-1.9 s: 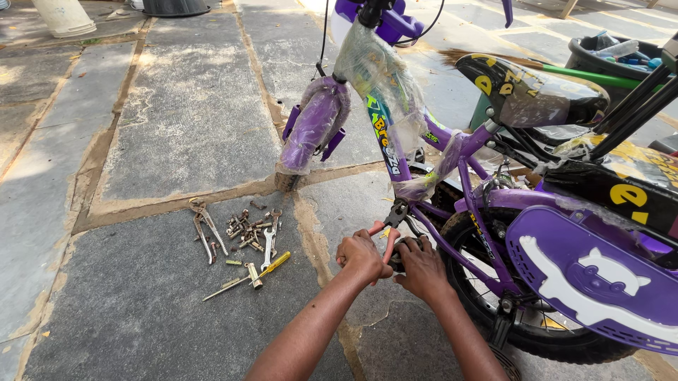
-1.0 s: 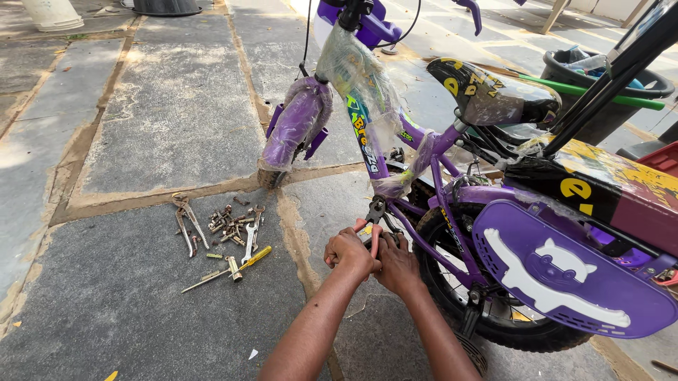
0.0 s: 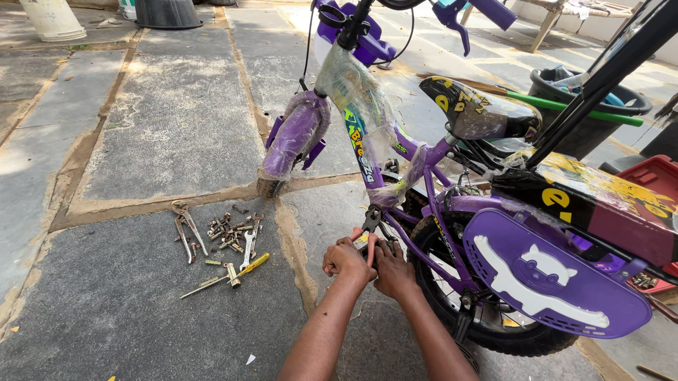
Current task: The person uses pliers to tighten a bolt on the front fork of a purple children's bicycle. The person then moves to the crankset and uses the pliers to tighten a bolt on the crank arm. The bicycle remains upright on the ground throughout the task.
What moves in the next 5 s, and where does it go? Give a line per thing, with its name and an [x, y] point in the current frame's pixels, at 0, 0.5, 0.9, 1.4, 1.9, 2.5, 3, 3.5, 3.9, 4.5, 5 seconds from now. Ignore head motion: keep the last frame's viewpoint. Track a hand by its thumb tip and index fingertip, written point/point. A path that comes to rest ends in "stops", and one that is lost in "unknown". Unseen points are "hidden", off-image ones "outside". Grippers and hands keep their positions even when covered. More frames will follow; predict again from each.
black bicycle pedal: [383, 252] [384, 251] [384, 250] [376, 250] [369, 252] [370, 254] [371, 254] [369, 251] [371, 252] [376, 255] [376, 255]
left hand: [370, 278]/[332, 242] [372, 276]/[334, 244] [371, 275]/[335, 247] [379, 284]/[341, 251] [375, 289]/[337, 252] [378, 280]/[334, 253] [381, 281]/[347, 254] [383, 277]/[346, 255] [382, 273]/[346, 254] [364, 249]/[363, 252] [346, 230]/[379, 261]
right hand: [378, 285]/[378, 245] [375, 280]/[378, 245] [374, 281]/[378, 242] [374, 284]/[381, 240] [371, 286]/[376, 243] [372, 285]/[378, 243] [374, 286]/[377, 242] [381, 279]/[377, 245] [389, 273]/[377, 246] [388, 258]/[388, 253] [354, 254]/[385, 237]

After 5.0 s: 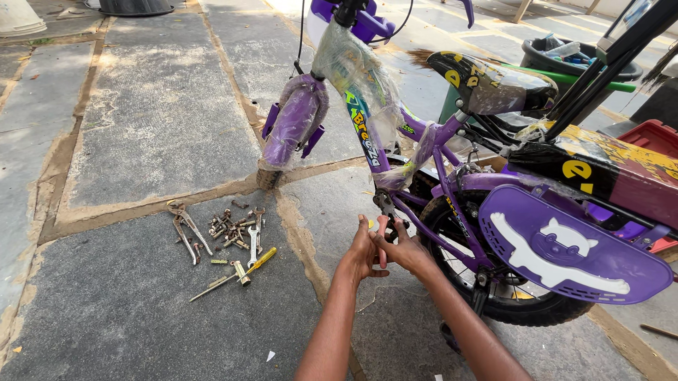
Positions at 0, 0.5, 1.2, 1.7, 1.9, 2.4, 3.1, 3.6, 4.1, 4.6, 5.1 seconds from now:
pliers with pink-red handles: [386, 222] [392, 223] [396, 223] [404, 220] [407, 219] [397, 224] stops
left hand: [359, 216]/[395, 244] [384, 234]/[380, 238] [385, 242]/[377, 227] [389, 245]/[383, 225] [390, 245]/[382, 226] [390, 249]/[383, 242] [385, 235]/[381, 227] [376, 243]/[382, 242] [344, 227]/[346, 225] [372, 230]/[369, 218] [382, 224]/[373, 208]
right hand: [370, 239]/[398, 219] [384, 247]/[409, 218] [406, 261]/[409, 215] [421, 252]/[415, 207] [425, 254]/[418, 207] [402, 265]/[412, 218] [402, 265]/[412, 217] [411, 260]/[412, 212] [410, 259]/[412, 210] [412, 250]/[414, 221] [409, 261]/[411, 212]

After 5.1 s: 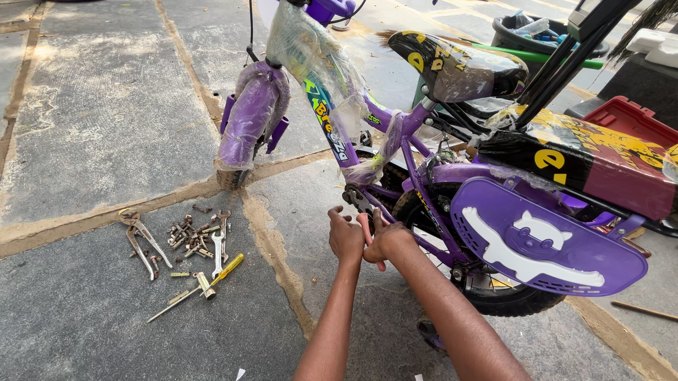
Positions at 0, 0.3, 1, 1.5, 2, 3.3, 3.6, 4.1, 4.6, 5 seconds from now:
pliers with pink-red handles: [367, 217] [368, 218] [368, 221] [370, 219] [367, 219] [362, 222] [358, 221] [351, 218] stops
black bicycle pedal: [363, 236] [360, 233] [361, 234] [362, 232] [360, 234] [354, 236] [354, 234] [352, 245] [353, 245] [360, 237]
left hand: [350, 223]/[339, 207] [360, 229]/[340, 209] [362, 226]/[342, 209] [357, 230]/[341, 205] [348, 224]/[336, 205] [342, 223]/[336, 210] [342, 223]/[348, 215] [342, 222]/[353, 228] [338, 230]/[334, 222] [354, 239]/[333, 214]
right hand: [378, 261]/[379, 208] [384, 264]/[381, 212] [381, 267]/[382, 212] [387, 262]/[386, 209] [377, 263]/[381, 209] [360, 263]/[378, 215] [354, 265]/[378, 214] [345, 222]/[365, 210] [356, 222]/[360, 215] [355, 227]/[353, 225]

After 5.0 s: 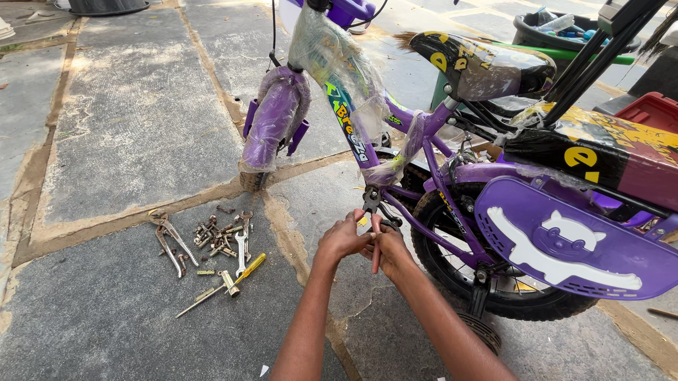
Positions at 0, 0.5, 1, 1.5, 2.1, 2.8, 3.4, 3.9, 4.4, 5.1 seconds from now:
pliers with pink-red handles: [369, 217] [363, 216] [357, 214] [345, 216] [340, 206] [337, 195] [356, 219] [347, 217] [347, 214] [353, 206]
left hand: [376, 239]/[355, 214] [357, 271]/[343, 212] [351, 250]/[342, 208] [338, 244]/[339, 203] [320, 232]/[334, 193] [312, 210]/[339, 179] [326, 260]/[346, 205] [335, 257]/[337, 207] [336, 246]/[338, 200] [360, 220]/[342, 197]
right hand: [376, 228]/[374, 226] [367, 230]/[363, 228] [356, 236]/[357, 210] [355, 264]/[355, 214] [356, 262]/[353, 224] [369, 260]/[359, 239] [372, 258]/[363, 235] [371, 253]/[363, 238] stops

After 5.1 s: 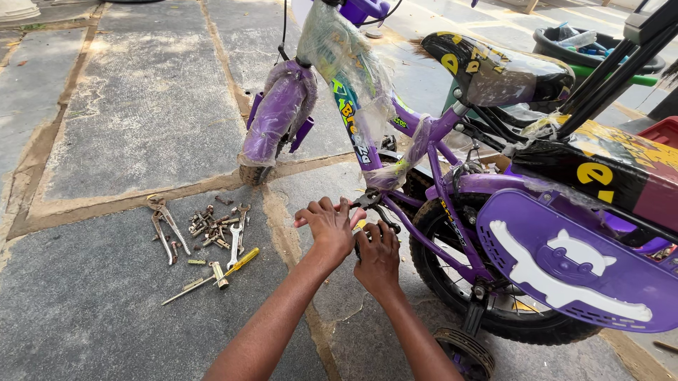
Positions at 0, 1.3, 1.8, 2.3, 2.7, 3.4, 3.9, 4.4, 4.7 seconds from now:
pliers with pink-red handles: [350, 210] [339, 200] [348, 210] [365, 212] [369, 213] [369, 214] [341, 225] [348, 225] [352, 223]
left hand: [356, 224]/[340, 199] [312, 211]/[342, 187] [327, 238]/[340, 195] [359, 228]/[340, 202] [357, 250]/[353, 199] [365, 251]/[356, 214] [322, 245]/[334, 229] [339, 234]/[340, 226] [325, 240]/[343, 222]
right hand: [368, 259]/[360, 239] [365, 259]/[357, 240] [367, 259]/[359, 243] [354, 255]/[364, 226] [349, 254]/[366, 222] [343, 256]/[363, 220] [363, 263]/[361, 240] [357, 262]/[360, 231] [347, 256]/[360, 229]

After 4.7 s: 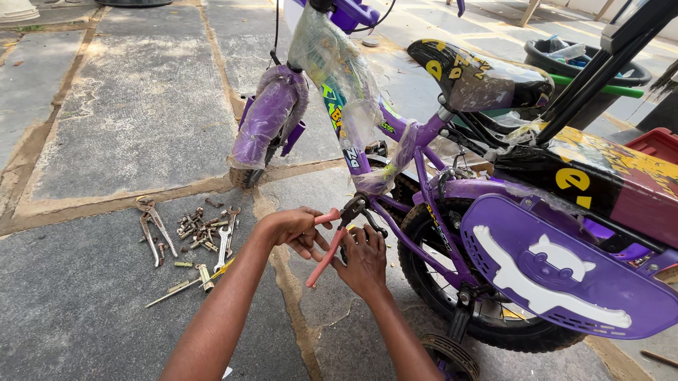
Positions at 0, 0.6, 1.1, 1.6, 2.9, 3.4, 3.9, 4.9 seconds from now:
left hand: [308, 243]/[328, 225] [313, 228]/[327, 220] [338, 261]/[314, 216] [334, 258]/[319, 214] [327, 268]/[320, 214] [318, 260]/[318, 209] [322, 266]/[322, 207] [328, 265]/[324, 210]
right hand: [332, 260]/[345, 232] [328, 250]/[346, 241] [338, 255]/[349, 236] [337, 254]/[349, 235] [338, 259]/[348, 241] [339, 259]/[349, 246] [338, 258]/[347, 242] [338, 254]/[351, 235]

